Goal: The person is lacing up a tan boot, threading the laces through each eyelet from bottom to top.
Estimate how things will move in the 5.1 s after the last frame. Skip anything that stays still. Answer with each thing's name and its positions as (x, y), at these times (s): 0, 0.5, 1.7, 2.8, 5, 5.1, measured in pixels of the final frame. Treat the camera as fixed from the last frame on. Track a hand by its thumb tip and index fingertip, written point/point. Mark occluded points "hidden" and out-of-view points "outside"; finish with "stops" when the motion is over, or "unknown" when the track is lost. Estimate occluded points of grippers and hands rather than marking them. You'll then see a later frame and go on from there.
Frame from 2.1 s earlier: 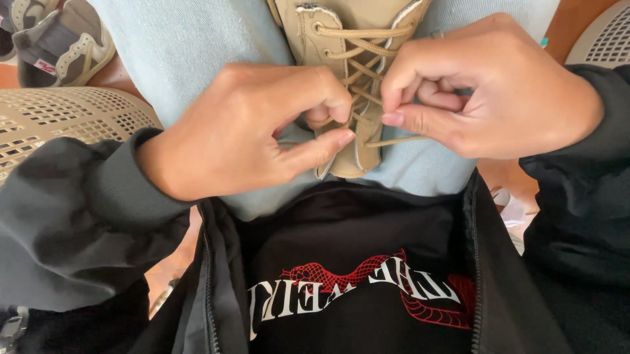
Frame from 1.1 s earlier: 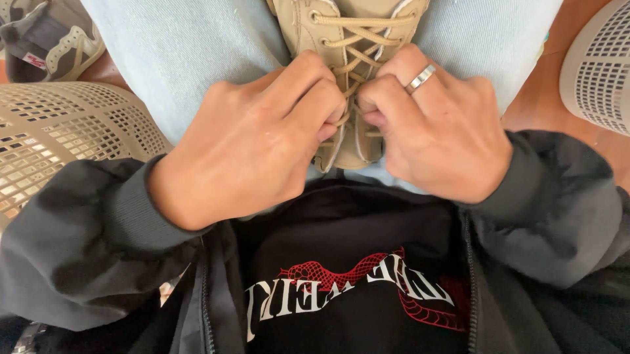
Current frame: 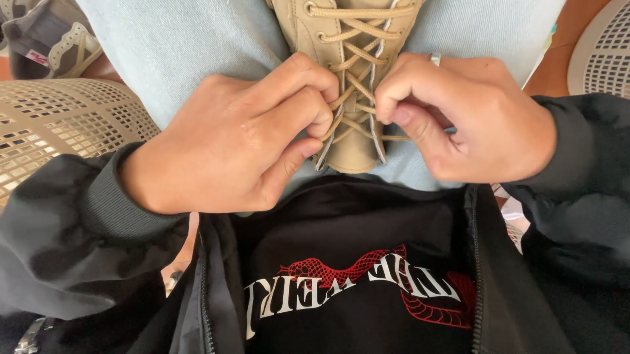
tan boot: (351, 47) (357, 47) (360, 50) (369, 54) (350, 63) (349, 60)
tan bootlace: (354, 88) (364, 83) (364, 99) (369, 112) (359, 133) (357, 131)
left hand: (310, 131)/(308, 129) (320, 130)/(317, 127) (315, 150)/(317, 144) (322, 146)/(315, 148) (96, 180)/(91, 183) (103, 173)/(93, 159)
right hand: (397, 109)/(388, 116) (401, 103)/(392, 91) (442, 120)/(417, 122) (451, 128)/(433, 134) (568, 110)/(570, 115) (539, 114)/(555, 113)

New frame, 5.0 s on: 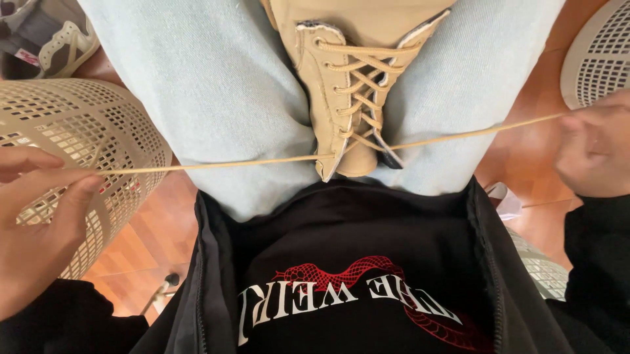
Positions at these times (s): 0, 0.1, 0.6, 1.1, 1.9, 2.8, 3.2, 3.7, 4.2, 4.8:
tan boot: (354, 59) (354, 57) (369, 43) (353, 8) outside outside outside outside outside outside
tan bootlace: (360, 133) (359, 132) (372, 129) (362, 100) (338, 84) (334, 86) (328, 83) (356, 108) (353, 106) (365, 99)
left hand: (87, 176)/(82, 179) (94, 170)/(83, 156) (297, 142)/(294, 141) (220, 157)/(233, 151) (320, 83)/(301, 24) (333, 100)/(323, 102) (311, 96)/(298, 121) (329, 124)/(334, 116) (305, 107)/(311, 105) (240, 101)/(219, 116)
right hand: (571, 113)/(573, 118) (542, 117)/(559, 117) (439, 113)/(428, 129) (482, 92)/(464, 105) (454, 53)/(446, 4) (346, 127)/(377, 107) (356, 168)/(348, 164) (354, 89)/(349, 68) (383, 131)/(403, 115) (532, 73)/(548, 64)

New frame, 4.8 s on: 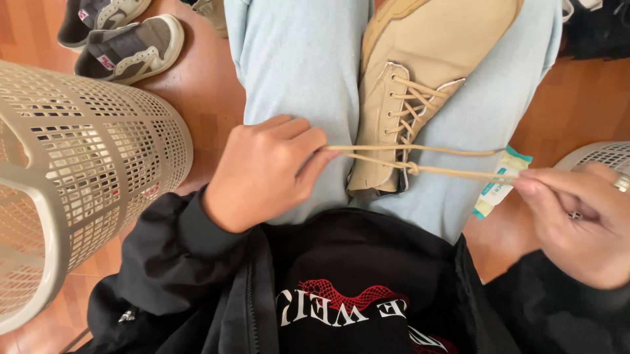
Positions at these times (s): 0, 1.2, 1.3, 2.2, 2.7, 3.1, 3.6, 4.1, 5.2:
tan boot: (418, 79) (432, 64) (434, 66) (436, 68) (436, 67) (439, 67) (434, 68) stops
tan bootlace: (408, 165) (408, 157) (409, 161) (409, 160) (416, 154) (418, 150) (416, 143) stops
left hand: (331, 144)/(312, 151) (366, 155)/(367, 144) (354, 156)/(360, 153) (344, 138)/(359, 122) (391, 137)/(422, 107) (404, 146)/(425, 108) (412, 161)/(410, 124) (409, 156)/(401, 148) (419, 159)/(425, 141)
right hand: (520, 177)/(531, 173) (425, 169)/(426, 166) (431, 167)/(432, 169) (495, 150)/(473, 133) (467, 131)/(483, 108) (448, 143)/(487, 96) (442, 150)/(483, 141) (432, 156)/(435, 154) (403, 153)/(413, 164)

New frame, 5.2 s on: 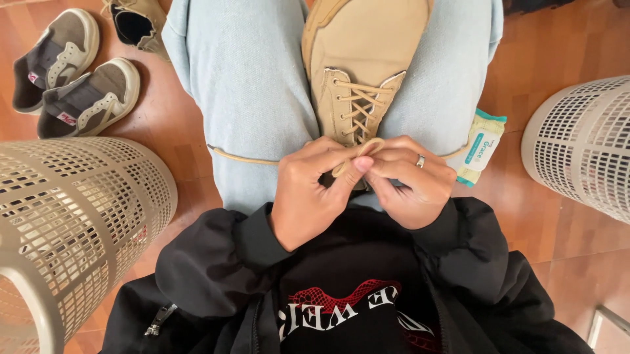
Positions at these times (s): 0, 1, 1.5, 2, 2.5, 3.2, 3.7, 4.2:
tan boot: (361, 74) (363, 76) (364, 77) (364, 77) (366, 79) (364, 81) (357, 83) (354, 93)
tan bootlace: (362, 150) (369, 158) (369, 161) (369, 157) (380, 160) (373, 154) (362, 168) (359, 163)
left hand: (370, 164)/(372, 145) (370, 166)/(380, 149) (366, 165)/(376, 146) (363, 178)/(376, 159) (363, 181)/(379, 163) (346, 160)/(345, 141) (306, 162)/(301, 155) (325, 194)/(304, 195)
right hand: (358, 158)/(368, 168) (387, 178)/(399, 176) (380, 179)/(386, 173) (358, 177)/(367, 172) (363, 169)/(362, 152) (423, 148)/(425, 149) (437, 176)/(433, 177) (421, 187)/(424, 181)

